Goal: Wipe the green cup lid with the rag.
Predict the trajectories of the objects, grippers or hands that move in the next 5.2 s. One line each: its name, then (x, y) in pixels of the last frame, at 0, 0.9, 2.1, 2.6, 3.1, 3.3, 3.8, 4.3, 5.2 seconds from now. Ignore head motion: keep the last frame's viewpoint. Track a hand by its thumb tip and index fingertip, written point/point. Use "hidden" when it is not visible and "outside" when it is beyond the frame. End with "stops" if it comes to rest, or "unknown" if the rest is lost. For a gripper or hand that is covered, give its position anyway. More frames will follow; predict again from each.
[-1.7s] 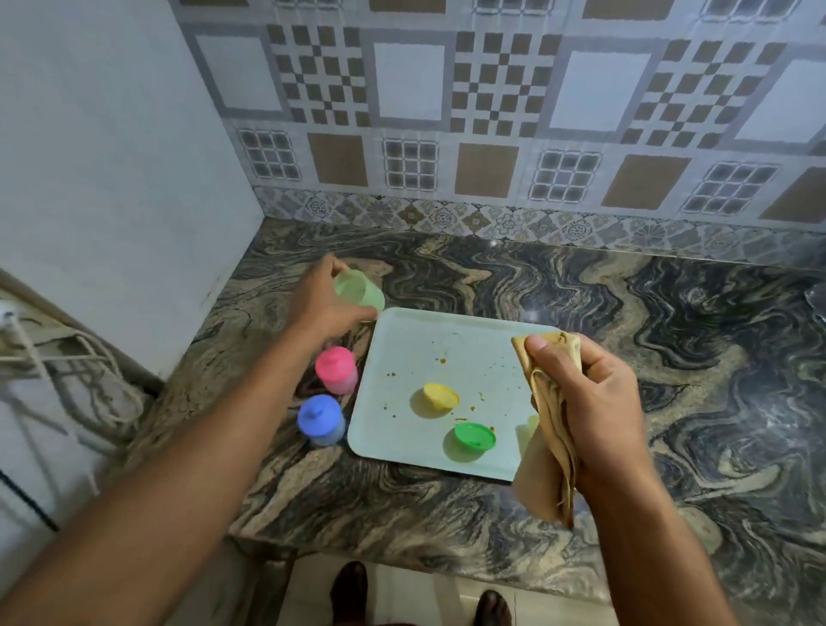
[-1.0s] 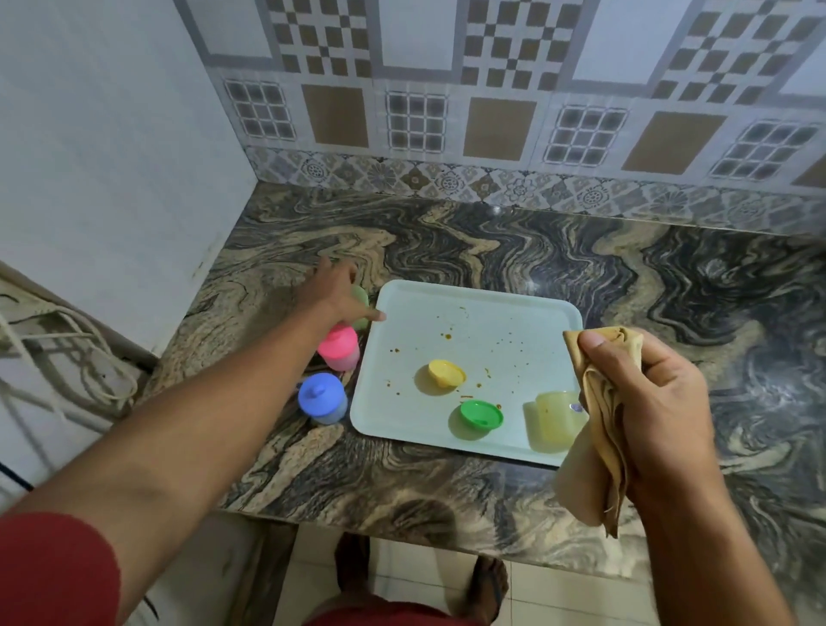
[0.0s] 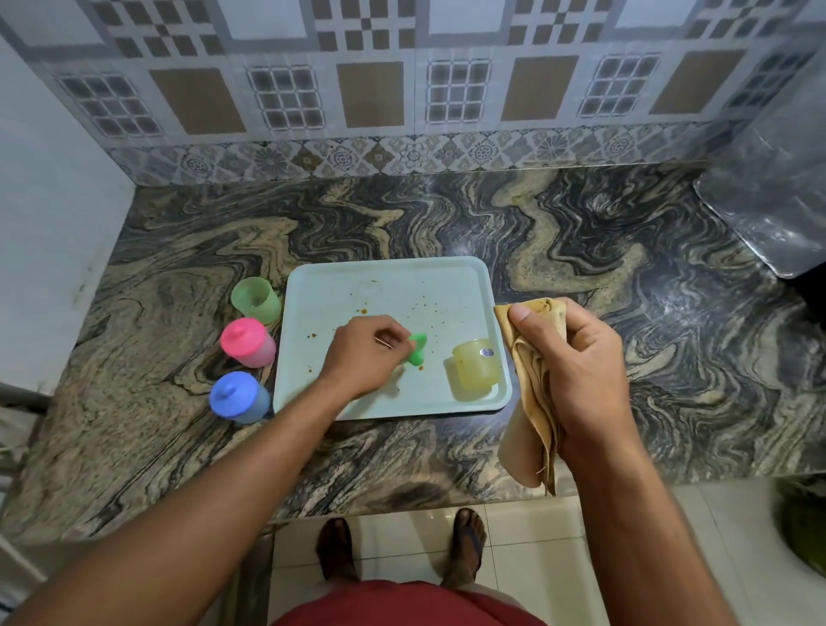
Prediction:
green lid with knob: (416, 348) (401, 328) (369, 268) (382, 313) (375, 301) (383, 243) (394, 302) (371, 278) (360, 265)
folded tan rag: (533, 387) (460, 307) (447, 311) (450, 324) (463, 325) (445, 309) (456, 287) (452, 311) (456, 292)
left hand: (410, 340)/(407, 344) (382, 308)/(386, 316) (331, 270)/(343, 267) (349, 289)/(369, 283) (351, 260)/(375, 271) (379, 298)/(388, 223) (387, 323)/(405, 270) (359, 296)/(381, 256) (386, 288)/(363, 251)
right hand: (516, 311)/(522, 330) (425, 274)/(442, 288) (434, 255)/(441, 268) (415, 231)/(409, 243) (411, 259)/(425, 269) (443, 221)/(456, 253) (417, 225)/(440, 240) (430, 228)/(443, 251) (438, 240)/(458, 259)

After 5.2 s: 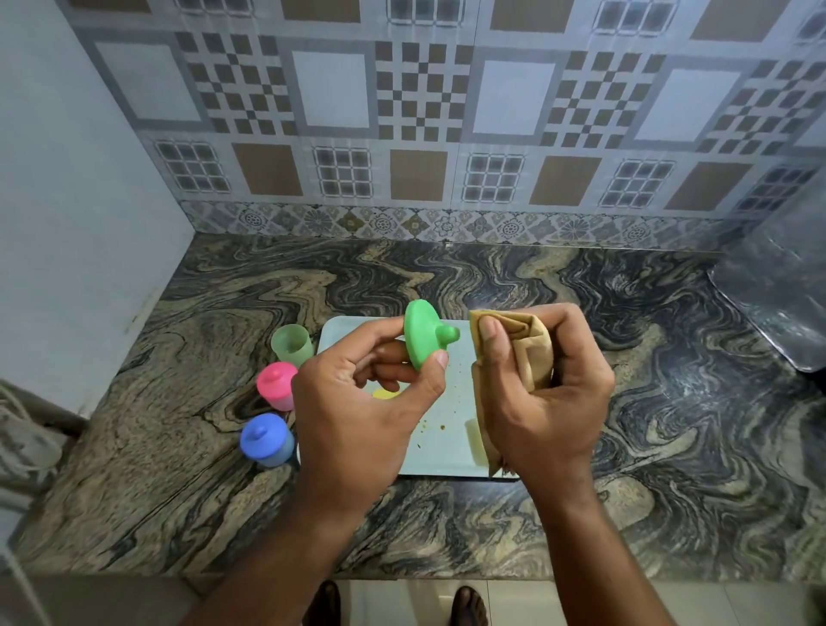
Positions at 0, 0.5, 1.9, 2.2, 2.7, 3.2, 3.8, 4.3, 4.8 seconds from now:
green lid with knob: (426, 334) (437, 351) (437, 325) (450, 348) (435, 343) (432, 337) (444, 337) (446, 360) (443, 360)
folded tan rag: (506, 365) (506, 358) (498, 369) (511, 349) (531, 363) (497, 356) (502, 391) (507, 376) (514, 382)
left hand: (443, 356)/(430, 323) (455, 367)/(439, 336) (436, 351)/(426, 314) (437, 355)/(449, 320) (443, 349)/(422, 330) (438, 347)/(425, 344) (445, 351)/(423, 339) (433, 361)/(434, 339) (429, 359)/(432, 339)
right hand: (493, 319)/(510, 336) (480, 327)/(498, 338) (493, 313)/(503, 329) (487, 305)/(499, 319) (522, 300)/(531, 313) (464, 333)/(484, 333) (480, 319)/(478, 330) (480, 320)/(495, 328) (485, 321)/(498, 334)

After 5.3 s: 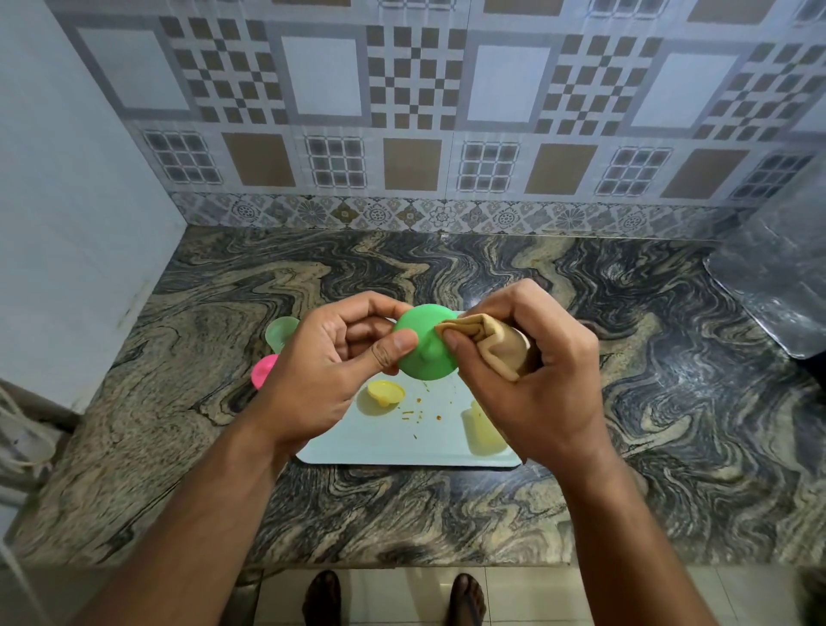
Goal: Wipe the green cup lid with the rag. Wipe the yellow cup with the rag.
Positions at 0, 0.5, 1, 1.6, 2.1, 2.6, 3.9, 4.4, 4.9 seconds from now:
green lid with knob: (427, 341) (423, 322) (427, 329) (409, 311) (403, 318) (305, 313) (277, 325) (280, 326) (291, 331)
folded tan rag: (496, 347) (511, 362) (476, 383) (462, 357) (451, 369) (438, 382) (442, 401) (483, 395) (590, 412)
left hand: (416, 336)/(419, 318) (406, 316)/(405, 301) (407, 342)/(408, 316) (417, 334)/(404, 324) (392, 329)/(386, 333) (315, 321)/(303, 322) (288, 329)/(278, 324) (289, 333)/(278, 327) (447, 393)/(436, 358)
right hand: (453, 327)/(473, 330) (483, 318)/(500, 321) (459, 309)/(466, 321) (431, 315)/(451, 329) (415, 340)/(433, 344) (408, 338)/(410, 337) (415, 351)/(423, 359) (459, 339)/(466, 350) (576, 341)/(584, 355)

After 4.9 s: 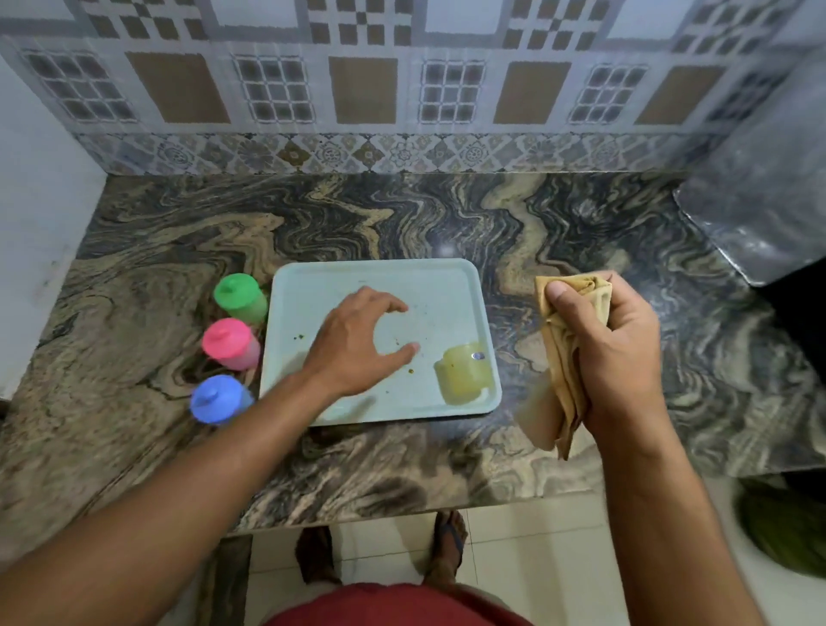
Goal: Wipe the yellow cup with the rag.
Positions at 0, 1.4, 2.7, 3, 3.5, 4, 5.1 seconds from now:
translucent yellow cup: (465, 372) (449, 297) (454, 287) (426, 252) (421, 265) (409, 243) (394, 229)
folded tan rag: (565, 358) (527, 298) (549, 269) (522, 320) (510, 262) (510, 293) (498, 286)
left hand: (416, 346)/(403, 310) (472, 338)/(445, 239) (463, 340)/(410, 233) (453, 311)/(373, 199) (456, 309)/(394, 209) (440, 295)/(353, 188) (426, 279)/(339, 165)
right hand: (550, 282)/(559, 297) (489, 268)/(507, 272) (524, 206)/(533, 226) (528, 259)/(531, 266) (470, 226)/(483, 236) (488, 250)/(502, 260) (471, 248)/(484, 254)

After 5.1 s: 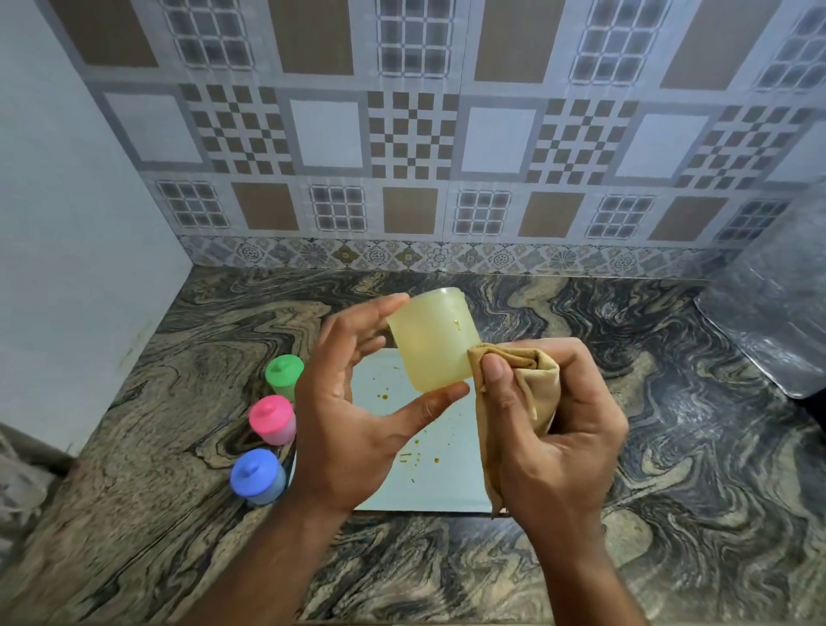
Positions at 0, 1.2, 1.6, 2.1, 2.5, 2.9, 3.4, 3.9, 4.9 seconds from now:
translucent yellow cup: (434, 339) (448, 363) (427, 349) (434, 340) (438, 344) (423, 345) (443, 361) (462, 364) (405, 358)
folded tan rag: (516, 394) (507, 372) (502, 380) (506, 390) (508, 374) (494, 399) (504, 393) (515, 396) (482, 420)
left hand: (458, 383)/(397, 295) (458, 397)/(409, 316) (441, 405)/(376, 333) (443, 390)/(395, 310) (441, 398)/(385, 317) (441, 392)/(385, 311) (458, 407)/(399, 327) (457, 399)/(413, 319) (402, 356)/(413, 325)
right hand: (495, 361)/(505, 367) (474, 344)/(484, 352) (496, 320)/(501, 336) (492, 346)/(502, 352) (488, 319)/(495, 335) (478, 355)/(485, 362) (504, 319)/(508, 338) (496, 349)/(505, 362) (465, 351)/(472, 371)

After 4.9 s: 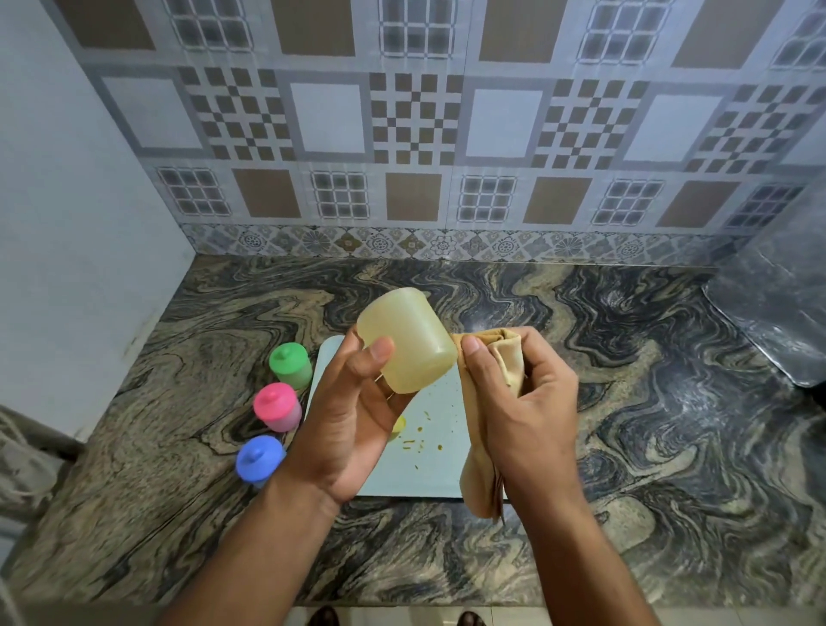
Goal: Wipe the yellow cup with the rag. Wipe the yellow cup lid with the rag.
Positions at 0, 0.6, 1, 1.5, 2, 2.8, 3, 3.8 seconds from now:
translucent yellow cup: (407, 339) (297, 295) (303, 313) (303, 318) (304, 326) stops
yellow lid with knob: (399, 425) (399, 425) (399, 425) (399, 425) (391, 424) (405, 352) (408, 356) (409, 397)
folded tan rag: (485, 407) (480, 402) (491, 401) (507, 404) (517, 423) (481, 402) (461, 388) (480, 388)
left hand: (404, 341)/(416, 312) (321, 313)/(294, 281) (315, 336)/(300, 304) (340, 317)/(322, 293) (395, 434)/(392, 417) (379, 358)/(387, 351) (386, 365)/(404, 357) (394, 386)/(386, 392)
right hand: (469, 337)/(476, 358) (470, 343)/(476, 363) (483, 344)/(486, 362) (499, 345)/(502, 361) (510, 366)/(515, 383) (473, 352)/(487, 376) (449, 347)/(459, 364) (465, 318)/(479, 336)

